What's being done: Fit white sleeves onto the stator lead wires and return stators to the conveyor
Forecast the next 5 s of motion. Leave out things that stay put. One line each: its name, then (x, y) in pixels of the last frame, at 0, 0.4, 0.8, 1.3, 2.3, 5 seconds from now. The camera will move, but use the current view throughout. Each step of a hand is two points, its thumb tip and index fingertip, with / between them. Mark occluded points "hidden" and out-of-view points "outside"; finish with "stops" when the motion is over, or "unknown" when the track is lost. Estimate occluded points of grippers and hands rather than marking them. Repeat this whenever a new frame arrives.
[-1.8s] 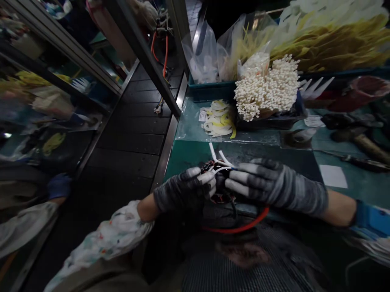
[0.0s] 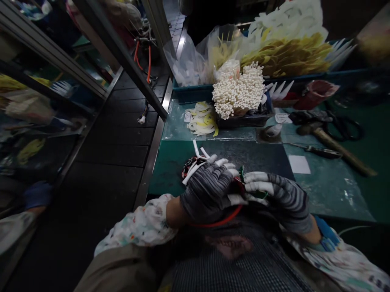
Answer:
motor stator with orange cable: (198, 174) (198, 174) (200, 173) (204, 173) (200, 174) (207, 187)
curved green circuit board: (251, 186) (245, 165) (237, 160) (233, 164) (224, 178) hidden
left hand: (250, 199)/(239, 175) (228, 178)/(228, 170) (200, 173)/(205, 157) (212, 167)/(216, 166) (197, 135)/(198, 129) unknown
right hand: (248, 194)/(243, 189) (239, 167)/(243, 168) (245, 157)/(232, 156) (234, 165)/(226, 156) (220, 192)/(215, 177) (213, 207)/(199, 206)

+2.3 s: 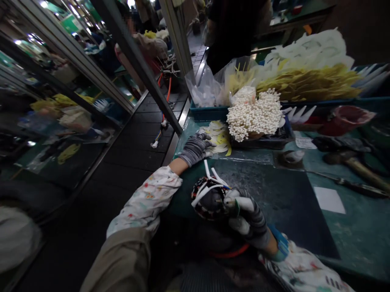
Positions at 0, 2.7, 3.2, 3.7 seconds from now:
motor stator with orange cable: (210, 199) (217, 211) stops
right hand: (231, 222)/(226, 205) (222, 237)/(207, 232) (225, 235)/(211, 233) (226, 238)/(211, 235)

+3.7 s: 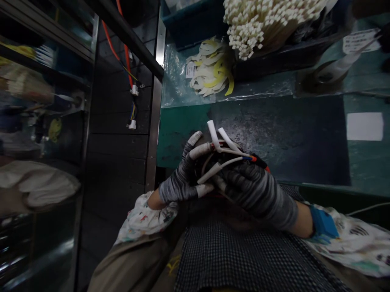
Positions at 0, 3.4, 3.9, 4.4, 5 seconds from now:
motor stator with orange cable: (216, 162) (242, 154) (235, 150) (221, 136) (217, 136)
left hand: (213, 187)/(209, 146) (251, 187)/(234, 142) (243, 175)/(222, 128) (222, 151)/(223, 147) (215, 158)/(226, 153)
right hand: (225, 185)/(208, 184) (252, 177)/(239, 164) (240, 156)/(244, 126) (229, 134)/(224, 128) (239, 143)/(227, 122)

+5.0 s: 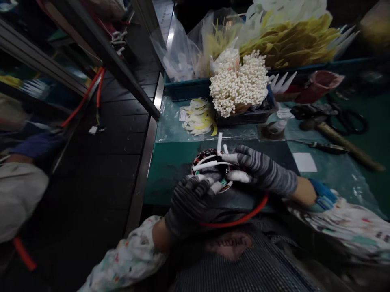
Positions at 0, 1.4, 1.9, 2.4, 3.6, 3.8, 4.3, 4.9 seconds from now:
white zip tie: hidden (257, 108) (242, 194) (221, 175) (223, 182) (225, 185) (228, 183) (224, 174)
left hand: (212, 191)/(220, 186) (228, 187)/(220, 185) (231, 190)/(222, 185) (229, 191)/(222, 188) (230, 192)/(223, 186) (230, 192)/(224, 185) (228, 190)/(225, 184) (229, 194)/(223, 187)
right hand: (230, 177)/(219, 159) (273, 111)/(277, 102) (283, 196)/(277, 180) (227, 185)/(220, 178) (227, 186)/(221, 184) (233, 194)/(220, 195) (244, 202)/(232, 204) (225, 161)/(221, 156)

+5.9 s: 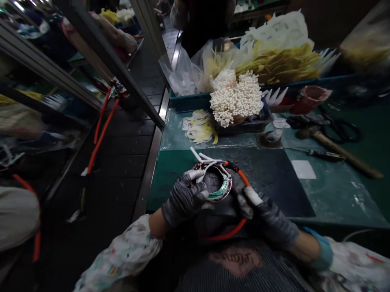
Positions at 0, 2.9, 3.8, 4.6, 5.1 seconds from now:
curved green circuit board: (221, 190) (224, 183) hidden (225, 181) (219, 186)
white zip tie: (227, 178) (222, 168) hidden (224, 165) (231, 161)
white zip tie: hidden (222, 207) (218, 198) (220, 200) (215, 203)
left hand: (216, 203)/(208, 193) (220, 202)/(214, 192) (220, 201)/(213, 195) (219, 201)/(213, 196) (209, 207)/(198, 187)
right hand: (249, 187)/(243, 206) (239, 228)/(223, 216) (216, 185)/(214, 185) (224, 222)/(219, 230) (250, 157)/(251, 155)

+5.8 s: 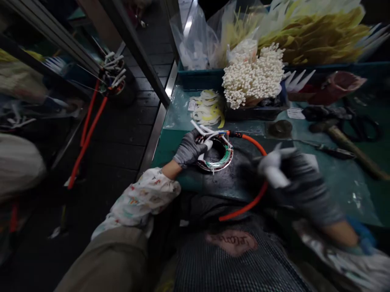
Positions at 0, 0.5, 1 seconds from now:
motor stator with orange cable: (214, 152) (214, 169) (217, 170)
curved green circuit board: (224, 159) (226, 184) (229, 184)
white zip tie: (228, 144) (241, 199) (233, 197)
white zip tie: (213, 170) (227, 212) (232, 215)
small glue bottle with nozzle: (271, 162) (237, 201) (237, 198)
left hand: (212, 144)/(213, 134) (211, 191)/(212, 169) (213, 187)/(217, 168)
right hand: (269, 162)/(269, 158) (234, 205)/(231, 192) (235, 193)/(236, 195)

